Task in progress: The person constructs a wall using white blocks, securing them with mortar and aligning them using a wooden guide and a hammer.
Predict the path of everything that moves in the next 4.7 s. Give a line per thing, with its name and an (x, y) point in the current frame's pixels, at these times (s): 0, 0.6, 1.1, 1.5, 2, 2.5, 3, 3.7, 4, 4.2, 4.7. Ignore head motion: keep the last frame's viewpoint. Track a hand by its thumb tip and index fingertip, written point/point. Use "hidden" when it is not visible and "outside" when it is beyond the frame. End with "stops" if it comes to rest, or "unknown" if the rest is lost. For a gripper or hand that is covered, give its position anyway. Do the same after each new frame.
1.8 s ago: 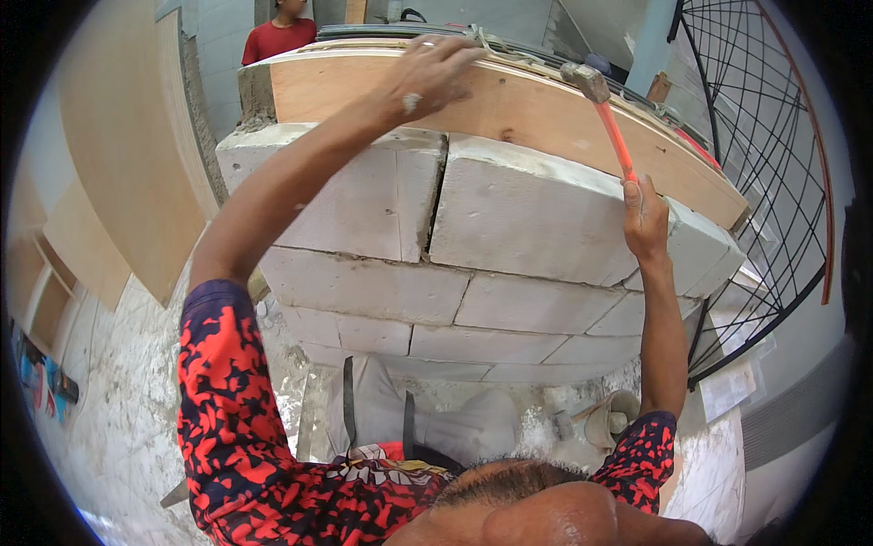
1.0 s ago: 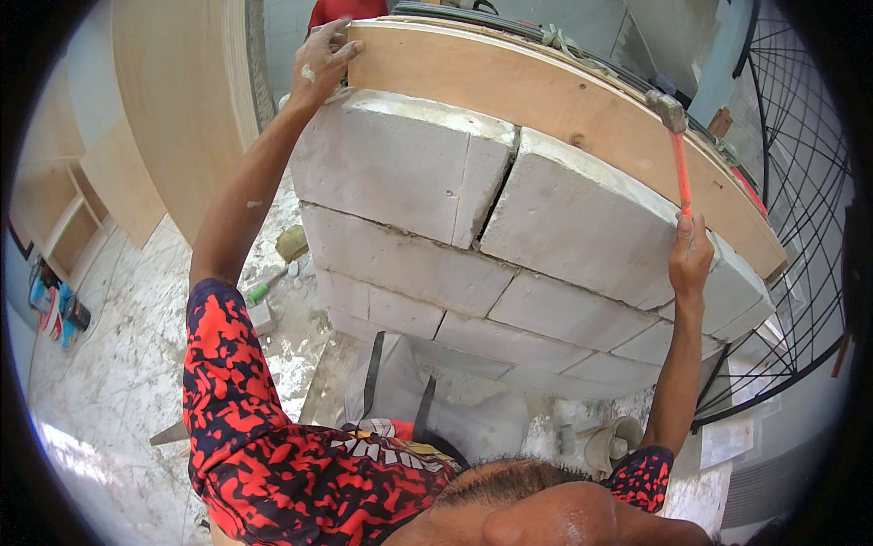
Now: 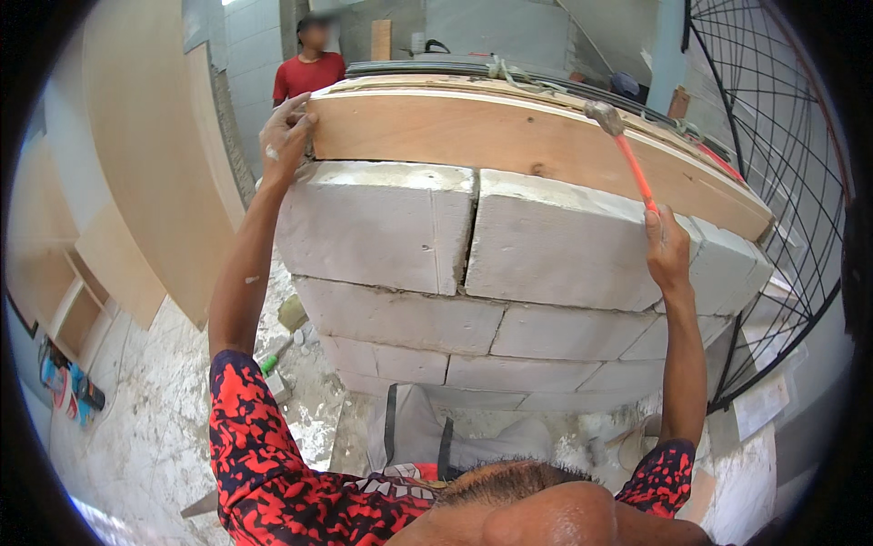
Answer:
claw hammer with orange handle: (633, 167) (605, 90) (610, 95) (607, 92) (629, 114) (596, 138) (632, 157) (683, 174) (656, 157) (594, 140) (657, 200)
left hand: (313, 116)/(306, 95) (314, 116)/(308, 99) (474, 151)/(506, 107) (494, 123)/(508, 98) (495, 106)/(493, 102) stops
right hand: (651, 212)/(651, 215) (618, 140)/(627, 127) (614, 136)/(624, 130) (614, 136)/(623, 129) (624, 157)/(636, 148) (622, 175)/(633, 171) (629, 176)/(641, 171) (648, 182)/(654, 173) (642, 177)/(650, 171) (628, 178)/(641, 174) (636, 185)/(647, 180)

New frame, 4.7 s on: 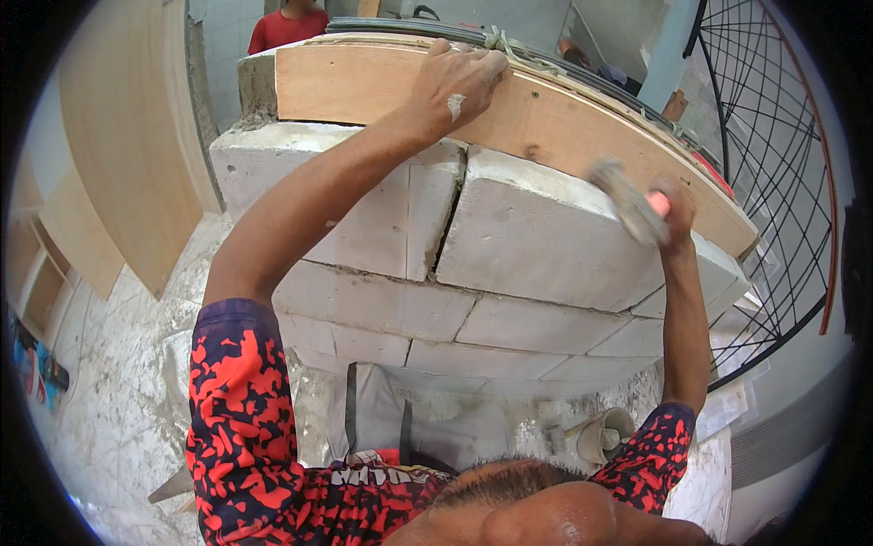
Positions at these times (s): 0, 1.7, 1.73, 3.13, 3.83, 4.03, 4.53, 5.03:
claw hammer with orange handle: (652, 203) (687, 301) (682, 308) (658, 268) (702, 199) (698, 145) stops
left hand: (491, 71)/(495, 70) (510, 76)/(510, 55) (524, 81)/(525, 58) (610, 176)/(651, 155) (612, 174)/(648, 154) (612, 175)/(648, 154) stops
right hand: (633, 185)/(645, 181) (662, 323)/(652, 308) (657, 327)/(648, 311) (660, 290)/(635, 274) (660, 218)/(664, 223) (669, 174)/(677, 178) (665, 168)/(670, 172) (669, 166)/(674, 169)

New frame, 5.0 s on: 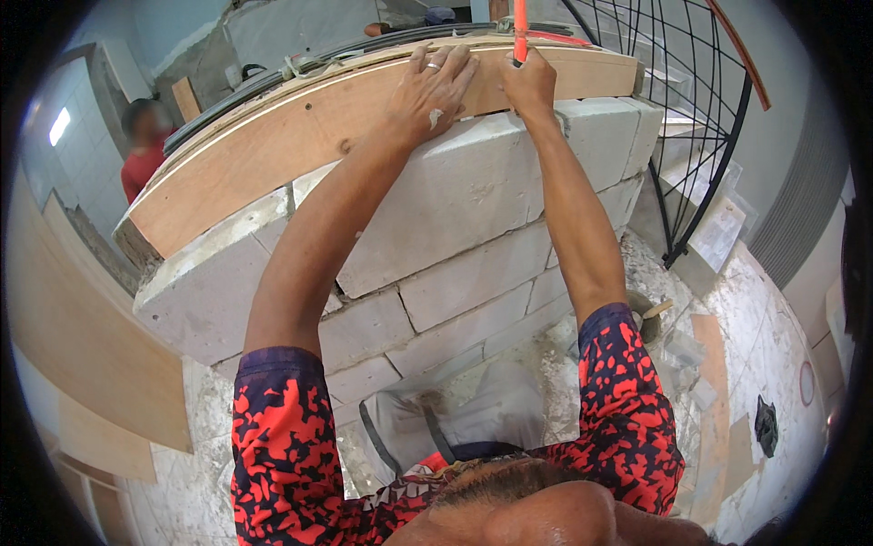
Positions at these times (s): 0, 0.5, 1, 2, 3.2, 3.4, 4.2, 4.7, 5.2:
claw hammer with orange handle: (521, 22) (530, 19) (535, 25) (635, 53) (604, 67) (595, 71) (577, 150) (591, 155) (608, 118)
left hand: (459, 103)/(475, 55) (458, 108)/(476, 60) (458, 105)/(482, 62) (484, 108)/(484, 64) (456, 91)/(479, 63) (458, 94)/(481, 66) (456, 103)/(481, 71) (444, 105)/(475, 78) (447, 100)/(480, 76)
right hand: (506, 57)/(514, 57) (504, 57)/(510, 62) (508, 53)/(513, 60) (644, 68)/(642, 66) (618, 101)/(615, 84) (616, 92)/(611, 84) (582, 177)/(583, 157) (594, 186)/(598, 164) (606, 127)/(600, 123)

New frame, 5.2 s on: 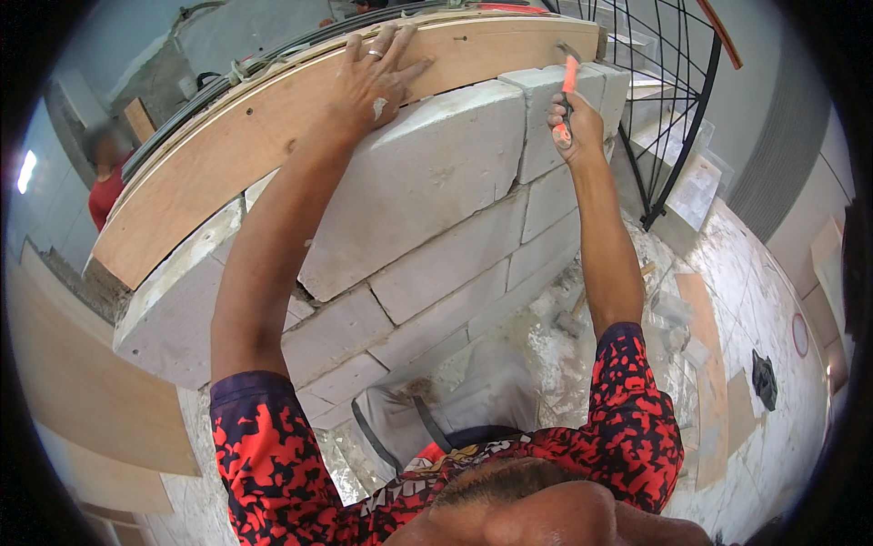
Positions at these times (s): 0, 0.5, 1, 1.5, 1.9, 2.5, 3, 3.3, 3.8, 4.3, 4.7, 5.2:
claw hammer with orange handle: (569, 85) (565, 85) (569, 85) (571, 85) (529, 117) (462, 101) (511, 114) (500, 113) (497, 111) (500, 153) (453, 164) (464, 142)
long plywood guide board: (284, 117) (282, 120) (281, 118) (281, 119) (280, 119) (283, 116) (286, 114) (289, 114) (282, 114) (358, 115) (396, 110) (351, 140)
left hand: (395, 85)/(427, 57) (402, 85)/(428, 57) (402, 82)/(429, 49) (404, 74)/(421, 33) (402, 75)/(405, 26) (405, 79)/(408, 24) unknown
right hand: (567, 94)/(560, 91) (568, 95)/(561, 95) (567, 96)/(563, 95) (568, 97)/(564, 91) (515, 155)/(511, 145) (459, 126)/(429, 136) (485, 128)/(450, 132) (465, 125)/(438, 133) (481, 134)/(446, 143) (475, 180)/(461, 178) (415, 190)/(401, 204) (424, 163)/(412, 178)

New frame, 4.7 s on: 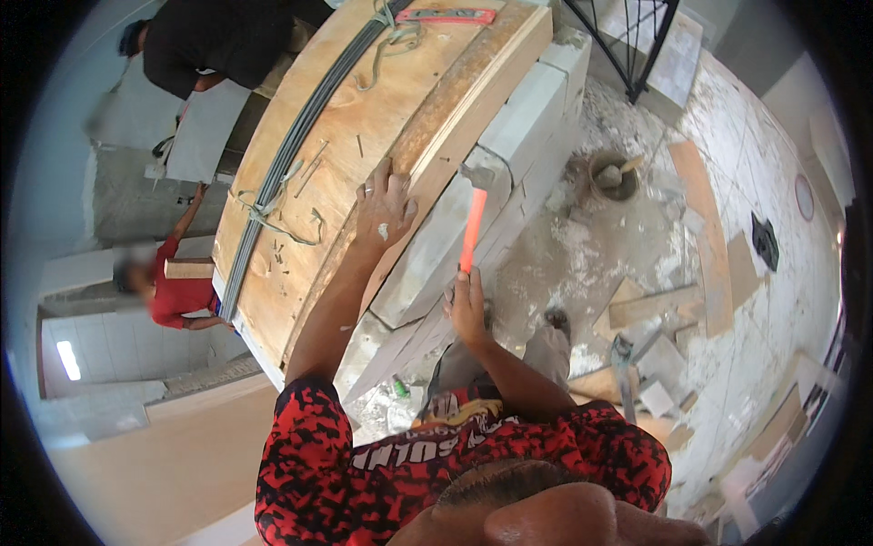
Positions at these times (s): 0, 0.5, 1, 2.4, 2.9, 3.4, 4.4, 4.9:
claw hammer with orange handle: (472, 235) (475, 229) (487, 239) (505, 247) (451, 228) (458, 231) (496, 345) (449, 357)
long plywood guide board: (416, 207) (403, 248) (405, 244) (404, 248) (403, 248) (403, 252) (355, 304) (355, 304)
left hand: (411, 199)/(403, 173) (421, 201)/(421, 168) (421, 200)/(422, 168) (423, 199)/(422, 170) (423, 201)/(422, 171) (423, 199)/(424, 169) (339, 341)/(325, 312) (337, 336)/(328, 312)
right hand: (462, 274)/(454, 274) (462, 265)/(455, 263) (464, 261)/(454, 261) (467, 260)/(456, 264) (447, 256)/(441, 266) (438, 256)/(433, 259) (486, 372)/(488, 377) (430, 381)/(430, 381)

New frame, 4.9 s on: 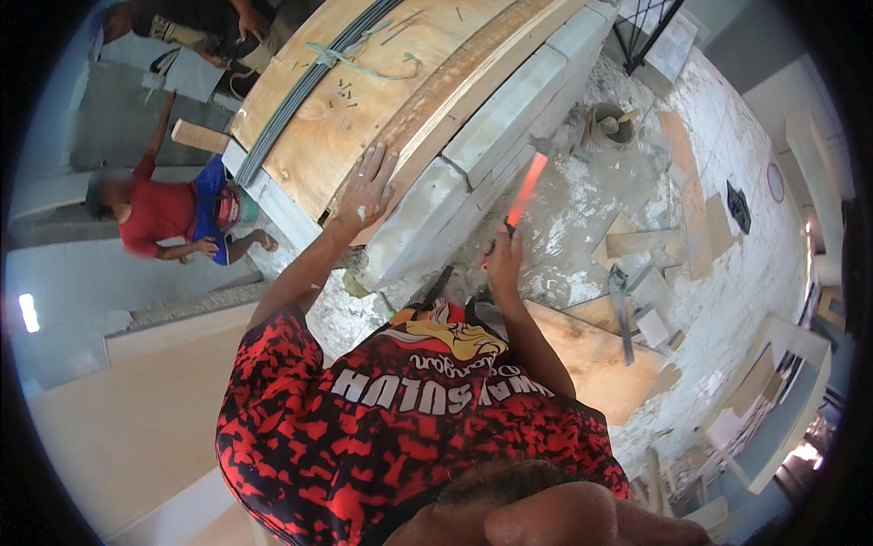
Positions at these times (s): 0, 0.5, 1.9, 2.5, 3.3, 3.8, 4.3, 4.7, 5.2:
claw hammer with orange handle: (522, 199) (442, 178) (456, 181) (450, 178) (437, 171) (523, 227) (591, 267) (616, 189) (600, 201)
right hand: (501, 226)/(496, 231) (421, 201)/(414, 205) (435, 201)/(430, 204) (427, 199)/(425, 200) (423, 194)/(422, 194) (495, 246)/(494, 250) (580, 289)/(579, 296) (609, 211)/(607, 217) (598, 226)/(602, 233)

